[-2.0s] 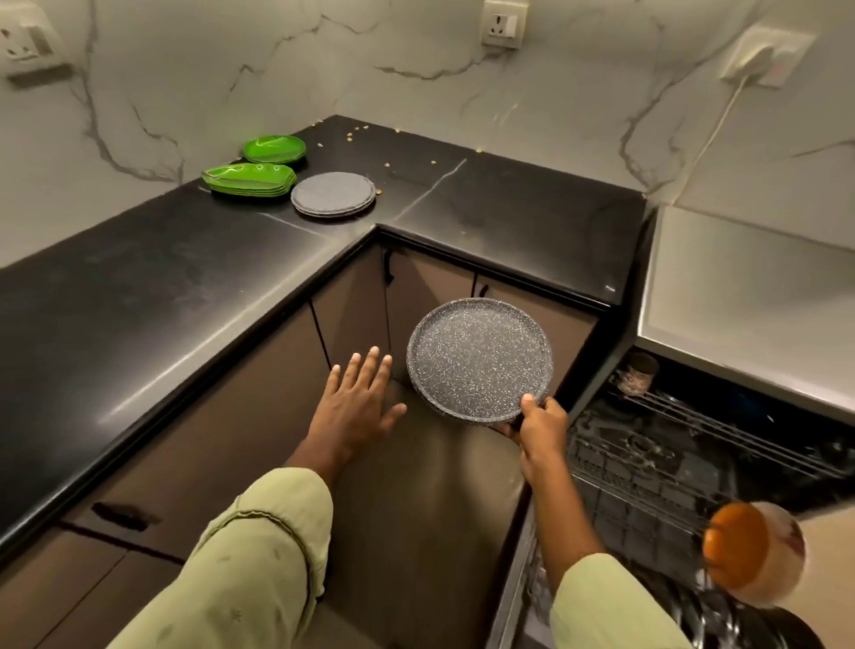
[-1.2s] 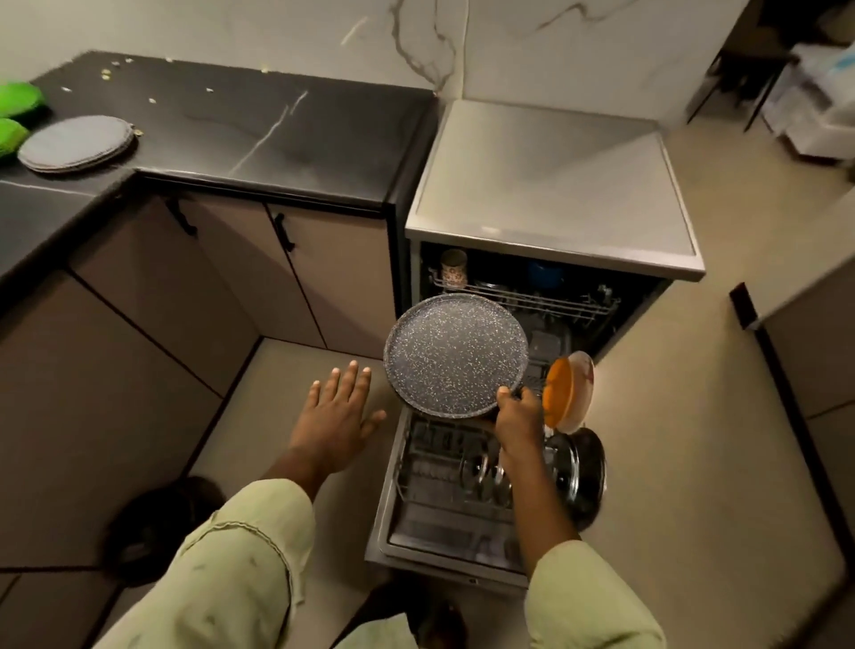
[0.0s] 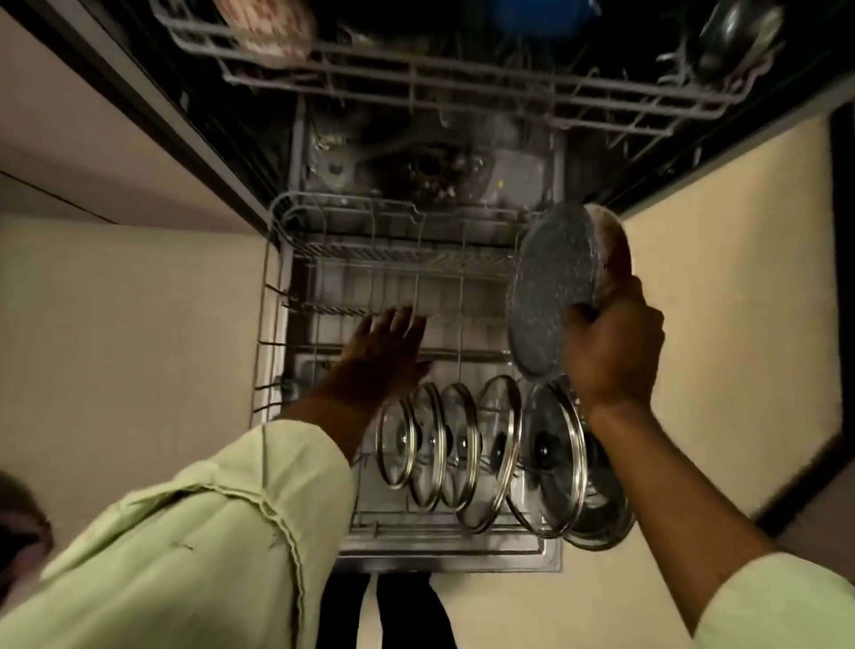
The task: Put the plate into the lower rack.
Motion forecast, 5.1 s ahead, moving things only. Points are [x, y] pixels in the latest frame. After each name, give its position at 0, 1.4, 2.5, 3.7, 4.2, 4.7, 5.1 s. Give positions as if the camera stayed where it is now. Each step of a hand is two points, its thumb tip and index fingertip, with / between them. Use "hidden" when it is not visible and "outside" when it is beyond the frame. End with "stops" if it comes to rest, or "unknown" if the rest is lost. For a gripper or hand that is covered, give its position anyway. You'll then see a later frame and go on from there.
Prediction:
left hand: [432, 357]/[422, 306] [459, 372]/[452, 307] [451, 356]/[452, 301] unknown
right hand: [581, 295]/[603, 276] [568, 285]/[578, 281] [493, 318]/[502, 292] outside unknown

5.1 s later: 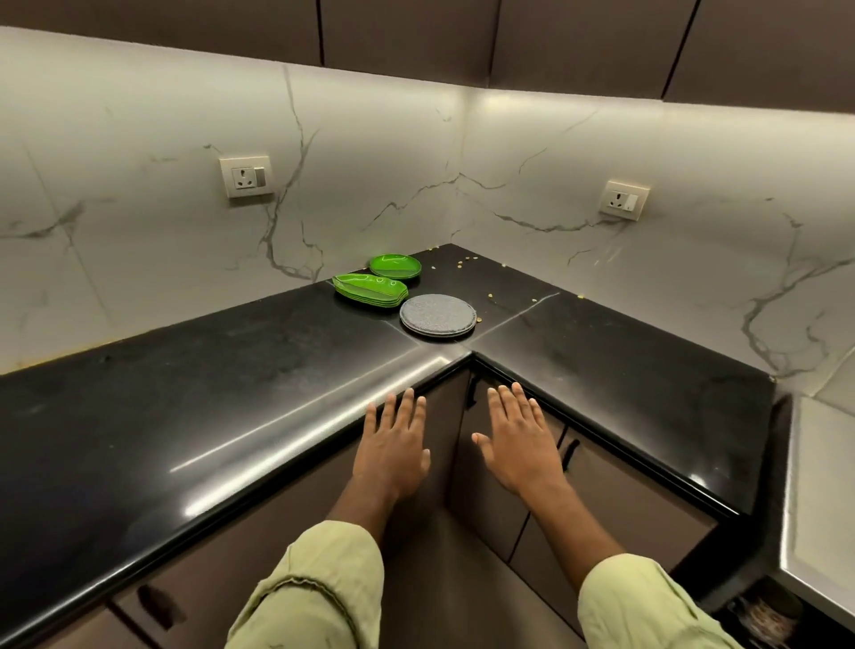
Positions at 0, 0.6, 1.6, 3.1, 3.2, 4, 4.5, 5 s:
grey speckled plate: [437, 313] [437, 313] [437, 313] [454, 311] [457, 314] [489, 391] [505, 510] outside
left hand: [429, 443]/[419, 389] [429, 373]/[419, 335] [403, 370]/[396, 331] [407, 362]/[394, 328] [409, 356]/[396, 325] [408, 417]/[398, 373] [402, 544]/[402, 477] outside/[546, 619]
right hand: [474, 427]/[494, 380] [463, 357]/[475, 325] [424, 339]/[430, 312] [485, 318]/[479, 319] [489, 322]/[482, 323] [532, 415]/[526, 416] [561, 565]/[550, 567] outside

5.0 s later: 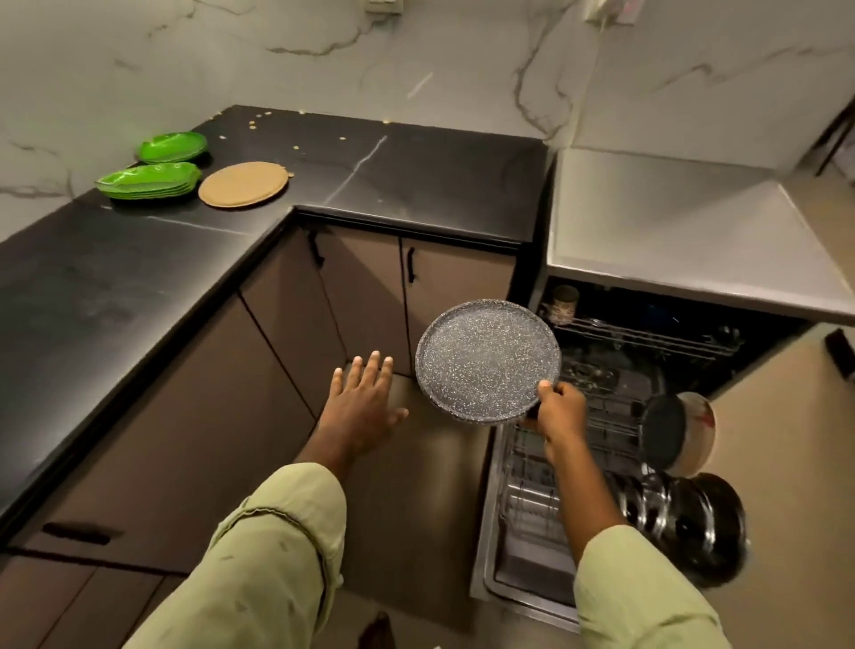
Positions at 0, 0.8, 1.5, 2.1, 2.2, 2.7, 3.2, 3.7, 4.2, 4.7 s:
grey speckled plate: [488, 361] [680, 425] [672, 410] [672, 414] [670, 414] [663, 413] [662, 419] [663, 414] [663, 422] [663, 422]
left hand: [407, 405]/[388, 352] [601, 432]/[584, 384] [610, 443]/[602, 419] [616, 459]/[606, 434] [617, 460]/[605, 434] [616, 459]/[605, 449] [617, 458]/[605, 452] [602, 451]/[603, 428] [589, 443]/[583, 417] [552, 402]/[533, 370]
right hand: [543, 383]/[534, 385] [715, 445]/[720, 437] [690, 406]/[702, 403] [685, 416]/[703, 409] [682, 414]/[700, 408] [674, 410]/[691, 398] [681, 422]/[686, 415] [653, 428]/[656, 414] [617, 439]/[622, 420] [579, 398]/[582, 369]

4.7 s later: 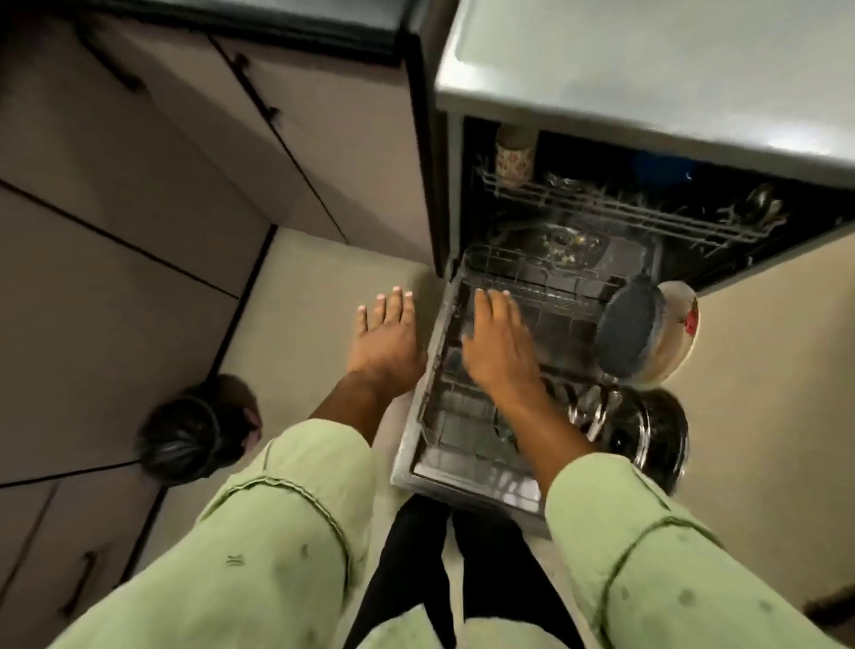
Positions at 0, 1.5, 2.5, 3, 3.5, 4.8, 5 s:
left hand: [424, 340]/[406, 288] outside outside outside outside outside outside
right hand: [468, 332]/[484, 285] outside outside outside outside outside outside

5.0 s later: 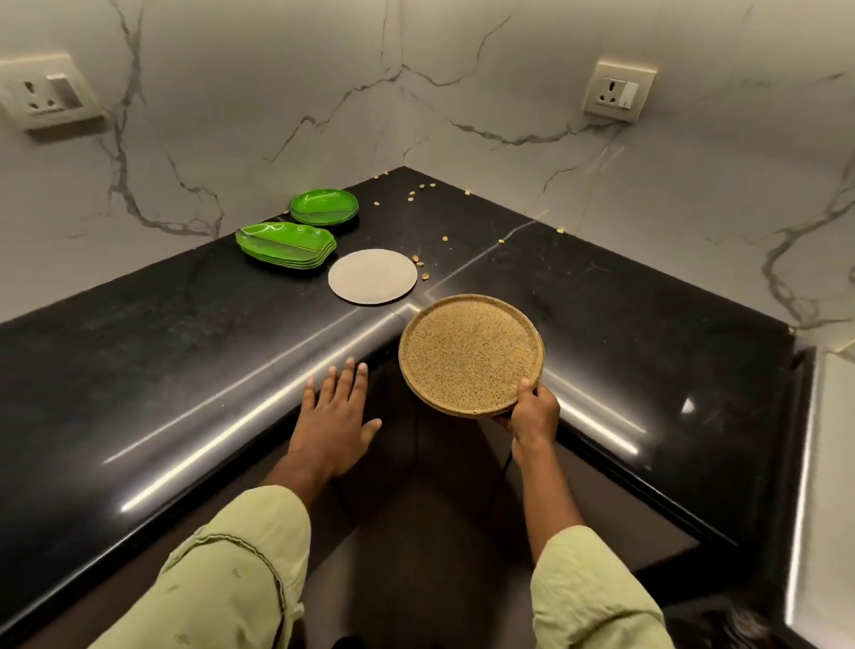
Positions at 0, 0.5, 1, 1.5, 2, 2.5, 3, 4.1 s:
tan speckled plate: [470, 355] [457, 495] outside outside outside outside outside outside
left hand: [379, 413]/[358, 358] [304, 577]/[294, 494] outside outside outside outside outside outside
right hand: [525, 381]/[513, 378] [530, 549]/[510, 547] outside outside outside outside outside outside

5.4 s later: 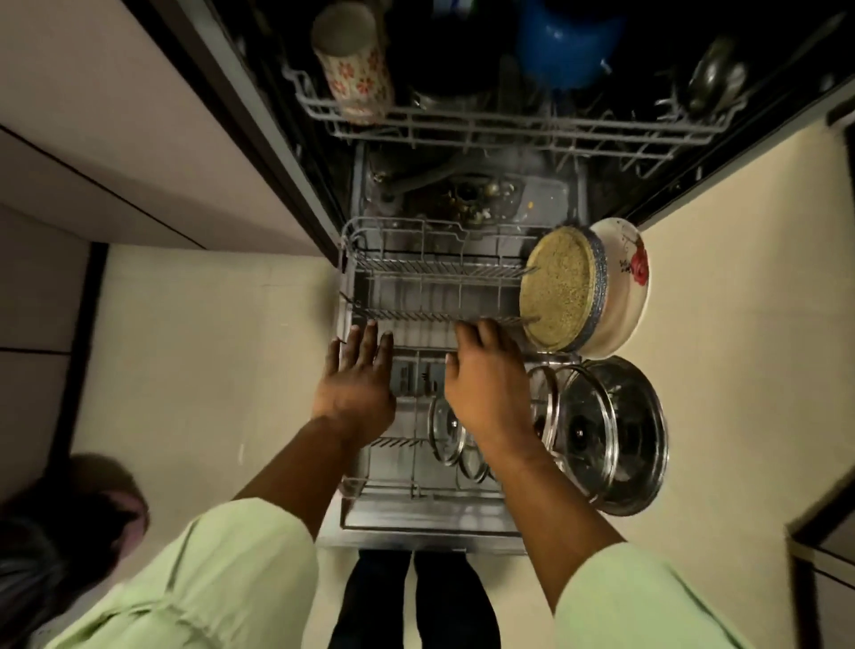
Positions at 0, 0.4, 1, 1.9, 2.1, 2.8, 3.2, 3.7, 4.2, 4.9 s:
left hand: [389, 382]/[385, 321] [192, 413]/[137, 300] unknown
right hand: [453, 361]/[459, 326] [294, 385]/[279, 318] unknown

